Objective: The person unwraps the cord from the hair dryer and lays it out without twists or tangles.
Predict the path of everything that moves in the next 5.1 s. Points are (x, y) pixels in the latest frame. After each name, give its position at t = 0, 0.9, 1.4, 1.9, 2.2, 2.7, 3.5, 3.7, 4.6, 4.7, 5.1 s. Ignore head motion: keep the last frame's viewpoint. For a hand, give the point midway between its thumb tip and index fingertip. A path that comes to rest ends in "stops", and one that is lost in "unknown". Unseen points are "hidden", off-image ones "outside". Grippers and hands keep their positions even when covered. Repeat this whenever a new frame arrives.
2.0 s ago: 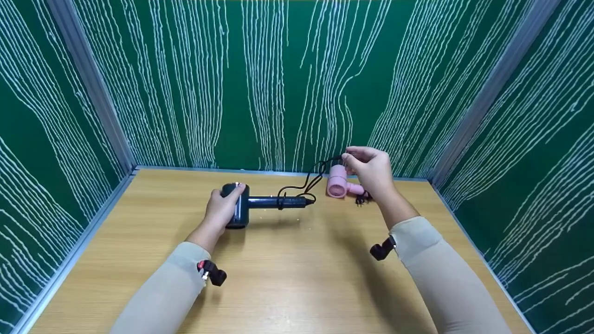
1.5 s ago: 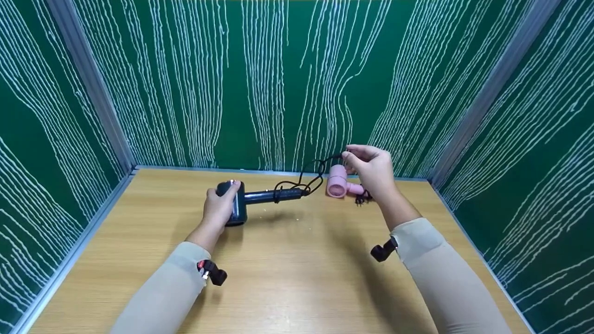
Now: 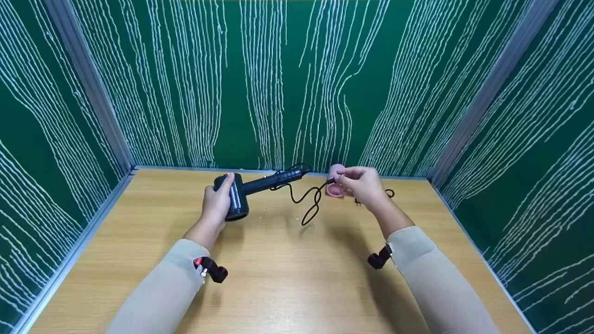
dark teal hair dryer with black cord: (247, 189) (253, 202) (252, 211) (252, 213) (249, 211) (245, 204) (237, 194) (235, 190) (243, 193) (244, 194) (240, 204)
left hand: (233, 178) (251, 184) (252, 188) (253, 189) (251, 187) (240, 182) (226, 176) (222, 175) (234, 179) stops
right hand: (349, 174) (351, 173) (352, 167) (358, 155) (362, 149) (360, 147) (368, 150) (368, 154) (367, 165) (368, 166) (377, 166)

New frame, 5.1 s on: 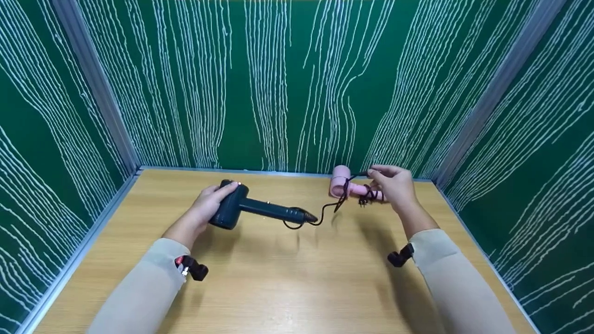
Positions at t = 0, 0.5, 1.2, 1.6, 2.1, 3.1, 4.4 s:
dark teal hair dryer with black cord: (244, 205) (221, 206) (168, 193) (162, 195) (156, 197) (140, 206) (144, 206)
left hand: (242, 182) (222, 180) (159, 172) (149, 176) (140, 180) (118, 196) (128, 203)
right hand: (381, 168) (402, 165) (433, 168) (446, 169) (471, 172) (492, 205) (446, 225)

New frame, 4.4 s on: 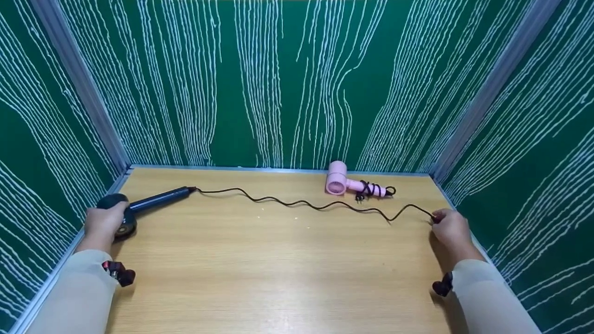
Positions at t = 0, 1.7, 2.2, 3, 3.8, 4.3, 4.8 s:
left hand: (117, 204) (120, 206) (116, 203) (115, 201) (191, 175) (252, 167) (290, 176)
right hand: (444, 221) (445, 228) (441, 213) (438, 212) (406, 187) (386, 182) (371, 186)

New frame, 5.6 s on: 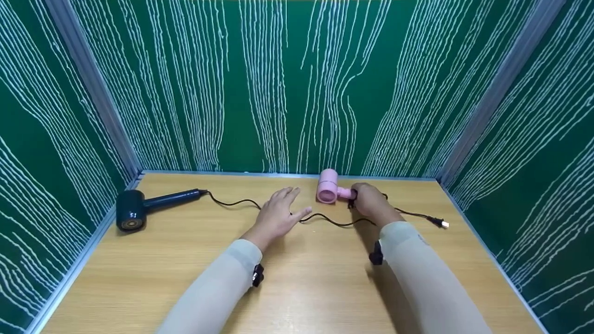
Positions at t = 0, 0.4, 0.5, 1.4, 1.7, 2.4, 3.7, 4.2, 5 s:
pink hair dryer with black cord: (337, 191) (331, 192) (331, 192) (326, 188) (318, 186) (290, 202) (290, 216) (292, 216) (289, 212)
left hand: (317, 195) (316, 196) (316, 196) (311, 191) (304, 187) (289, 184) (293, 197) (294, 197) (288, 192)
right hand: (362, 196) (354, 193) (353, 194) (347, 195) (340, 191) (317, 204) (311, 207) (316, 191) (313, 181)

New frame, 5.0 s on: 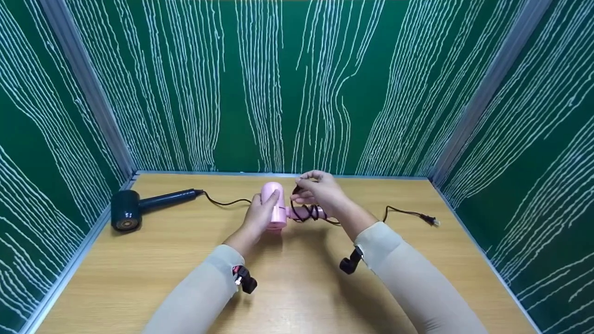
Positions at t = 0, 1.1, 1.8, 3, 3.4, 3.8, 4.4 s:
pink hair dryer with black cord: (285, 211) (269, 191) (278, 200) (277, 209) (269, 203) (266, 200) (267, 196)
left hand: (284, 191) (262, 176) (276, 182) (276, 189) (266, 186) (263, 183) (263, 180)
right hand: (308, 180) (314, 201) (323, 202) (329, 181) (324, 182) (323, 189) (329, 199)

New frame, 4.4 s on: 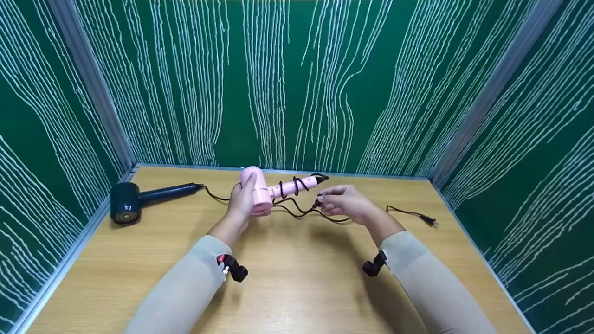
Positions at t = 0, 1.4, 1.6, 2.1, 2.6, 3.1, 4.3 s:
pink hair dryer with black cord: (268, 192) (279, 208) (279, 209) (275, 206) (270, 201) (265, 194) (266, 190)
left hand: (264, 176) (281, 188) (281, 188) (275, 187) (267, 183) (259, 177) (263, 172)
right hand: (330, 197) (337, 192) (338, 188) (339, 179) (337, 175) (335, 180) (340, 197)

